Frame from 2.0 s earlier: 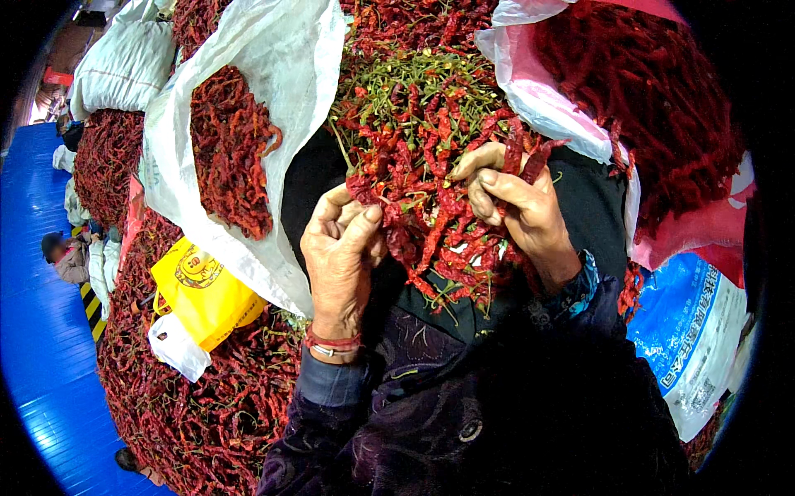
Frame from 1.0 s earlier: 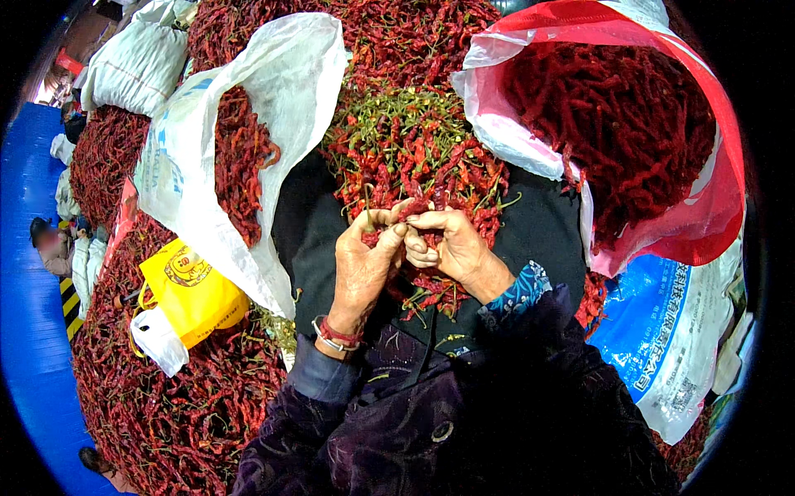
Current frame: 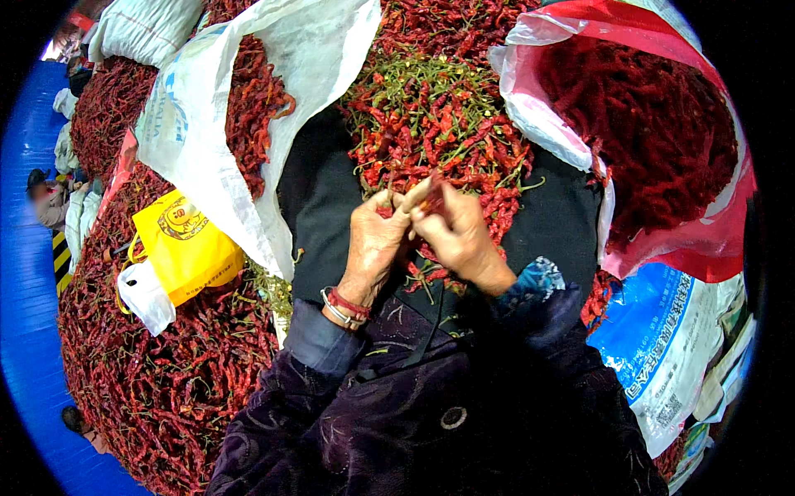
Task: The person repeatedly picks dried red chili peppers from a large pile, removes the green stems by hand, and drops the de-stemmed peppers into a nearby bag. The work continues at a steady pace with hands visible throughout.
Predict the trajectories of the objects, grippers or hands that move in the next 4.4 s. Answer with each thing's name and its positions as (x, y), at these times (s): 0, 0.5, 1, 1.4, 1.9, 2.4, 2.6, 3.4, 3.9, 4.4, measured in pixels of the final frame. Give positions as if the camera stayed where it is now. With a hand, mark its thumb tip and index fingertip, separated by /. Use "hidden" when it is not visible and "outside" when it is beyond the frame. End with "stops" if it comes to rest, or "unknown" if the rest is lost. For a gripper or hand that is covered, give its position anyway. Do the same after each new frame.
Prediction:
bunch of dark red dried chilies: (435, 205) (432, 190) (442, 189) (434, 193) (489, 154) (499, 141) (500, 142) (493, 167) hidden hidden
left hand: (412, 196)/(412, 201) (368, 183)/(393, 158) (391, 210)/(409, 234) (414, 231)/(419, 244) (423, 257)/(417, 247) (370, 160)/(369, 156) (359, 159)/(357, 153) (383, 212)/(383, 203) (349, 190)/(351, 184) (410, 190)/(397, 187)
right hand: (418, 222)/(411, 212) (417, 208)/(415, 222) (423, 204)/(412, 203) (413, 206)/(410, 209) (468, 161)/(456, 167) (483, 161)/(467, 156) (483, 157)/(460, 153) (456, 184)/(450, 174) (678, 180)/(683, 153) (465, 235)/(469, 235)

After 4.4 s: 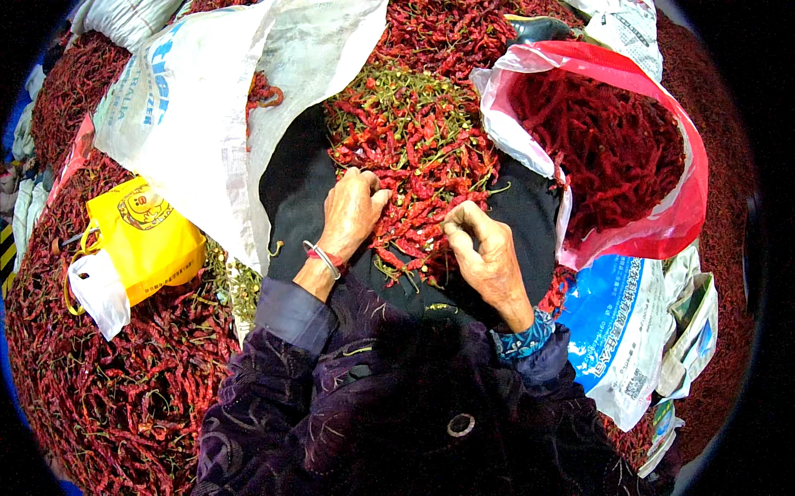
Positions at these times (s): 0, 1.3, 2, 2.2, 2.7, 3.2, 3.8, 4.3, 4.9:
bunch of long bright red chilies: hidden (460, 277) (456, 249) (455, 240) (451, 220) (424, 256) (420, 251) (420, 279) (427, 284)
left hand: (385, 190)/(372, 187) (413, 301)/(413, 297) (366, 216)/(379, 195) (406, 221)/(394, 219) (396, 217)/(405, 229) (410, 228)/(422, 233) (410, 230)/(399, 211) (415, 242)/(413, 237) (417, 251)/(415, 249)
right hand: (453, 226)/(456, 227) (465, 257)/(448, 274) (495, 234)/(492, 237) (484, 221)/(467, 208) (491, 199)/(467, 194) (439, 232)/(421, 222) (433, 231)/(415, 218) (419, 248)/(406, 235) (426, 257)/(425, 250)

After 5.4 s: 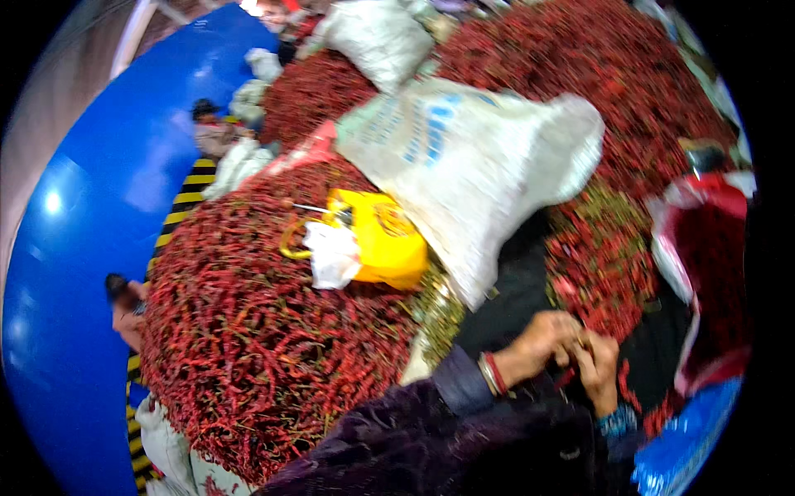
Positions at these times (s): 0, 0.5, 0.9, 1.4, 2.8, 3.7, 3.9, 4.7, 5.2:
bunch of long bright red chilies: (571, 366) (566, 370) (559, 359) (615, 347) (591, 339) (574, 344) (572, 347) (575, 363) (568, 373)
left hand: (576, 329)/(578, 335) (573, 322)/(573, 321) (562, 324)/(560, 326) (558, 288)/(556, 269) (550, 323)/(555, 316) (571, 327)/(573, 327) (582, 336)/(585, 339) (575, 311)/(576, 312) (571, 314)/(570, 317)
right hand: (576, 345)/(579, 346) (562, 341)/(555, 346) (561, 340)/(566, 340) (627, 322)/(622, 313) (612, 308)/(604, 310) (595, 311)/(583, 308) (590, 310)/(582, 305) (578, 327)/(568, 339) (565, 328)/(557, 337)

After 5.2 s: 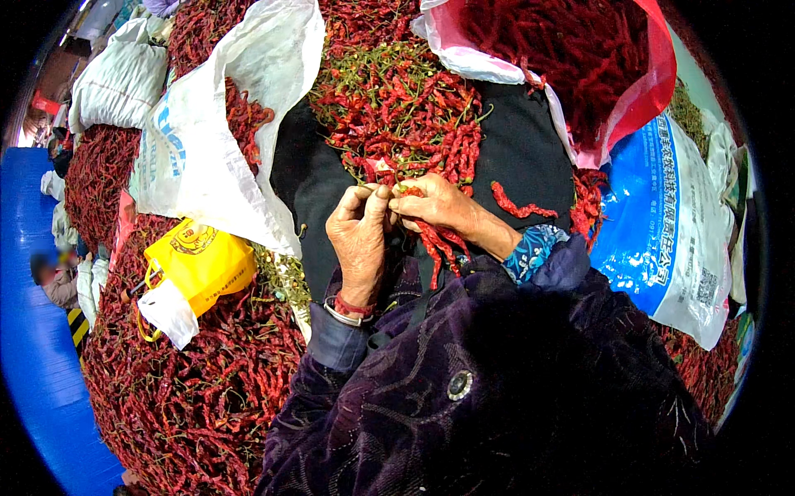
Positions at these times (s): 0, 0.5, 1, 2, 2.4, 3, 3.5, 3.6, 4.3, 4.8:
bunch of long bright red chilies: (435, 242) (443, 249) (431, 246) (433, 229) (418, 216) hidden hidden hidden hidden hidden
handful of short red chilies: hidden hidden hidden hidden hidden hidden hidden hidden (374, 151) (416, 143)
left hand: (383, 188)/(386, 191) (374, 189)/(381, 210) (385, 198)/(383, 195) (353, 192)/(362, 202) (317, 319)/(311, 317) (335, 262)/(330, 255) (383, 150)/(387, 137) (385, 152)/(385, 147) (338, 137)/(346, 126) (386, 161)/(379, 144)
right hand: (391, 205)/(393, 218) (397, 219)/(389, 228) (385, 218)/(384, 217) (404, 182)/(408, 198) (399, 158)/(391, 175) (576, 42)/(557, 25) (517, 91)/(498, 85) (512, 94)/(491, 92) (414, 160)/(401, 184) (425, 138)/(398, 145)

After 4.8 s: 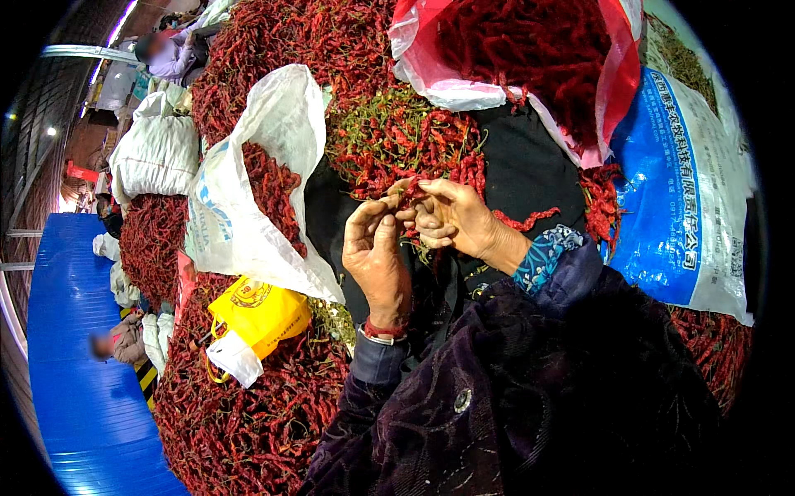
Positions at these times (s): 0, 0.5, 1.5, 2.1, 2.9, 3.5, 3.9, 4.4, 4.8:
handful of short red chilies: (412, 192) (410, 215) (403, 239) (450, 193) (402, 218) (409, 225) (418, 250) (412, 250) (430, 240)
left hand: (389, 215)/(380, 200) (397, 209)/(393, 204) (386, 233)/(393, 241) (354, 172)/(348, 181) (414, 233)/(411, 228) (410, 228)/(407, 223) (412, 250)/(408, 247) (403, 247)/(403, 251) (382, 246)/(392, 258)
right hand: (420, 186)/(399, 197) (415, 216)/(424, 221) (411, 248)/(419, 243) (446, 174)/(432, 182) (411, 214)/(406, 223) (421, 227)/(418, 221) (425, 256)/(429, 253) (416, 260)/(422, 254) (418, 228)/(420, 233)

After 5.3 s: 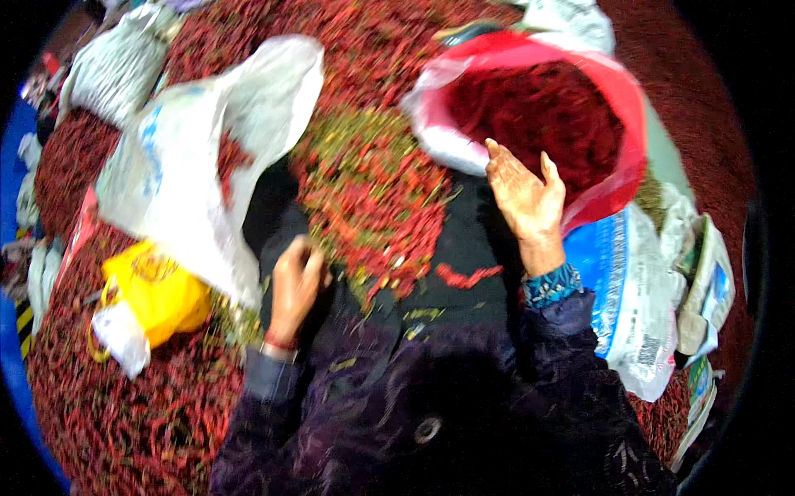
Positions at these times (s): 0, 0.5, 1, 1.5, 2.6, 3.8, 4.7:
long curved red chili: (466, 280) (466, 280) (466, 280) (462, 287) (477, 251) (434, 243) (416, 273)
thin orange-red chili: hidden (336, 218) (406, 259) (534, 269) hidden hidden hidden
red chili with green stem: hidden hidden hidden hidden (435, 186) (420, 276) (404, 276)
left hand: (321, 251)/(322, 256) (335, 216)/(336, 221) (406, 281)/(409, 270) (435, 278)/(439, 264) (437, 207)/(430, 199) (413, 308)/(419, 294) (377, 286)/(383, 276)
right hand: (550, 153)/(514, 140) (455, 227)/(428, 226) (413, 268)/(397, 259) (543, 280)/(547, 275) (464, 276)/(445, 264) (419, 266)/(415, 266) (414, 269)/(409, 275)

